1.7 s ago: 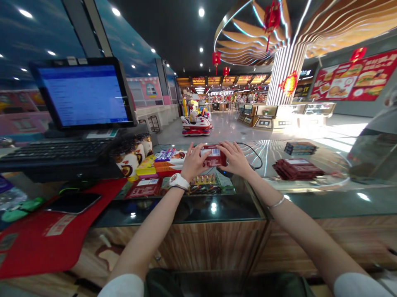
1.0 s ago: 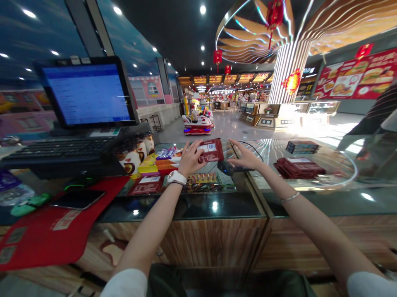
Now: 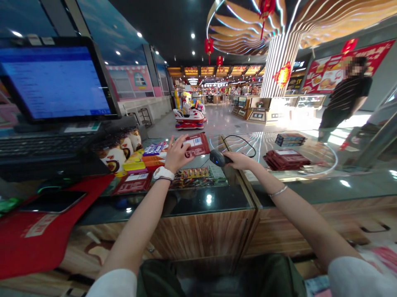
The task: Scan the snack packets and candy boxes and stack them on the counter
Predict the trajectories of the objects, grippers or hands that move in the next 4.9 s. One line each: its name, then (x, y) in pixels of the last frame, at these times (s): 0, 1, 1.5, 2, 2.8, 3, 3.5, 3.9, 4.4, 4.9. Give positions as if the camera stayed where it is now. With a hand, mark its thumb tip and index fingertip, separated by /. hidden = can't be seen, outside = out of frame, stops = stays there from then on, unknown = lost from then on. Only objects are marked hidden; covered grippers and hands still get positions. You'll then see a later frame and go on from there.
dark red snack packet: (195, 145) (197, 148) (197, 149) (198, 148) (210, 146) (217, 148) (268, 152) (289, 149) (290, 149) (294, 148)
black barcode scanner: (220, 158) (222, 148) (221, 149) (221, 154) stops
left hand: (192, 155)/(191, 149) (194, 158)/(194, 153) (194, 159)/(194, 153) (194, 158)/(194, 153) (207, 157)/(204, 148) (217, 160)/(215, 149) (265, 166)/(263, 153) (280, 159)/(291, 153) (286, 159)/(290, 155) (287, 156)/(291, 152)
right hand: (228, 165)/(221, 157) (226, 156)/(225, 147) (226, 157)/(225, 148) (229, 161)/(222, 152) (223, 157)/(221, 140) (229, 160)/(222, 147) (272, 164)/(263, 157) (296, 159)/(288, 151) (299, 158)/(292, 150) (302, 155)/(295, 150)

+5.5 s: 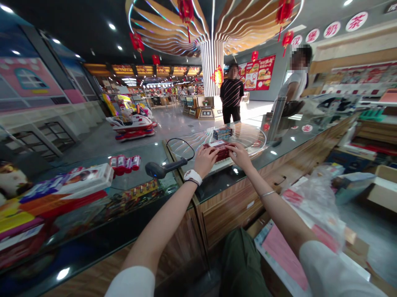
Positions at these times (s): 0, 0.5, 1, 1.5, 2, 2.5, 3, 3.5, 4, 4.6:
dark red snack packet: (218, 146) (229, 135) stops
left hand: (216, 155)/(219, 149) (218, 172)/(212, 160) (218, 164)/(215, 157) (225, 155)/(224, 149) (225, 149)/(225, 143) (225, 149)/(224, 143) (222, 152)/(220, 145) (195, 169)/(194, 156) (130, 187)/(130, 174) (66, 198)/(54, 186)
right hand: (230, 151)/(224, 146) (224, 169)/(225, 158) (221, 166)/(222, 157) (229, 155)/(230, 148) (231, 148)/(231, 143) (229, 148)/(230, 142) (227, 149)/(227, 141) (198, 164)/(194, 151) (147, 187)/(138, 173) (106, 192)/(103, 174)

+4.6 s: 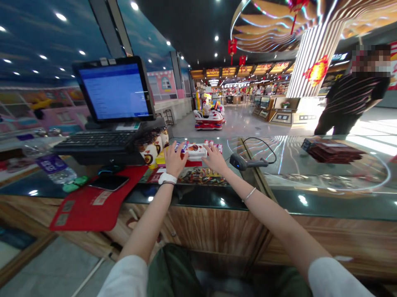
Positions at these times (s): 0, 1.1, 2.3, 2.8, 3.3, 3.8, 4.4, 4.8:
dark red snack packet: (157, 176) (168, 178) (198, 181) (204, 172) (224, 153) (230, 148) (232, 149) (228, 148)
left hand: (186, 153)/(183, 143) (166, 179)/(160, 170) (196, 194)/(195, 173) (205, 185)/(203, 166) (219, 163)/(223, 146) (224, 156)/(229, 144) (225, 160)/(228, 147) (223, 157)/(225, 147)
right hand: (203, 158)/(204, 146) (172, 191)/(173, 173) (206, 195)/(205, 180) (211, 184)/(209, 171) (229, 164)/(226, 150) (234, 155)/(237, 138) (242, 144)/(241, 147) (248, 141)/(245, 141)

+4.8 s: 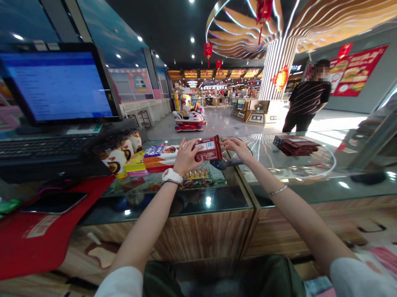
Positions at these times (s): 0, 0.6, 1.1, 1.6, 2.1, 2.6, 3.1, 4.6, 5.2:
black barcode scanner: (220, 163) (220, 163) (224, 161) (229, 150) (226, 154) (225, 155) (219, 168) (216, 163) (216, 163)
dark red snack packet: (208, 149) (204, 148) (201, 144) (201, 147) (201, 149) (201, 149) (201, 146) (273, 149) (296, 133)
left hand: (202, 160)/(204, 149) (200, 159)/(200, 148) (198, 156)/(196, 145) (199, 157)/(198, 147) (198, 159)/(198, 150) (198, 159)/(199, 150) (198, 157)/(197, 147) (275, 162)/(276, 157) (297, 143)/(302, 142)
right hand: (226, 142)/(223, 142) (230, 170)/(222, 158) (234, 166)/(227, 157) (231, 161)/(228, 149) (229, 163)/(226, 155) (229, 165)/(227, 155) (228, 173)/(219, 165) (287, 158)/(278, 154) (313, 140)/(306, 135)

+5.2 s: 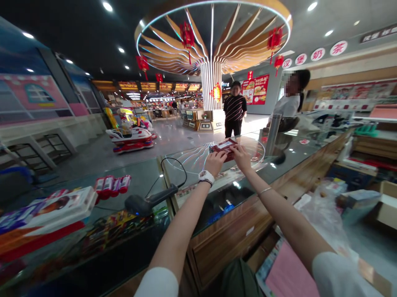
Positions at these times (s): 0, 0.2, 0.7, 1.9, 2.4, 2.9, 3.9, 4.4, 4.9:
purple candy stick pack: (9, 220) (9, 220) (9, 220) (9, 220) (9, 220) (9, 220) (22, 235) (24, 295) outside
purple candy stick pack: (22, 218) (22, 218) (22, 218) (22, 218) (22, 218) (25, 222) (32, 231) outside outside
left hand: (223, 158)/(227, 155) (222, 154)/(225, 152) (221, 154)/(225, 152) (214, 162)/(213, 152) (162, 190)/(161, 177) (66, 225)/(68, 212) (31, 236)/(28, 229) (24, 285)/(31, 279) (47, 271)/(59, 266)
right hand: (234, 152)/(229, 148) (233, 150)/(227, 146) (232, 152)/(228, 147) (220, 159)/(215, 148) (177, 186)/(167, 172) (101, 220)/(87, 203) (90, 233)/(77, 215) (90, 233)/(77, 215) (88, 232)/(75, 212)

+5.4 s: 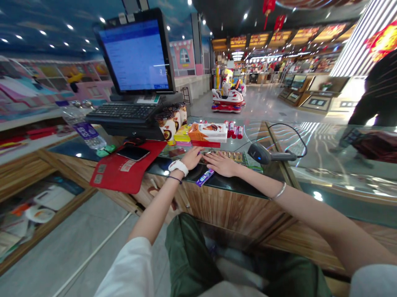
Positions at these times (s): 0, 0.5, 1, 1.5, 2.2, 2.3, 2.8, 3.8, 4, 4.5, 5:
purple candy stick pack: (203, 177) (202, 175) (196, 158) (203, 150) (201, 145) stops
purple candy stick pack: (207, 177) (205, 174) (200, 161) (204, 153) (202, 148) stops
orange and white candy box: (208, 130) (208, 130) (208, 130) (208, 130) (207, 131) (207, 131) (210, 123) (254, 116) (253, 118) (252, 127) (253, 127)
left hand: (200, 154)/(205, 150) (203, 152)/(205, 150) (202, 165)/(199, 156) (197, 154)/(206, 152) (193, 140)/(191, 128) (193, 140)/(192, 129) (193, 132)/(194, 124) (232, 123)/(236, 116) (238, 126)/(241, 116) (244, 130)/(248, 126) (240, 130)/(245, 125)
right hand: (206, 165)/(201, 157) (203, 170)/(202, 158) (203, 155)/(205, 149) (217, 140)/(213, 135) (219, 149)/(219, 131) (219, 149)/(219, 130) (229, 137)/(224, 123) (279, 125)/(272, 117) (272, 128)/(264, 123) (261, 131)/(258, 123) (268, 132)/(264, 128)

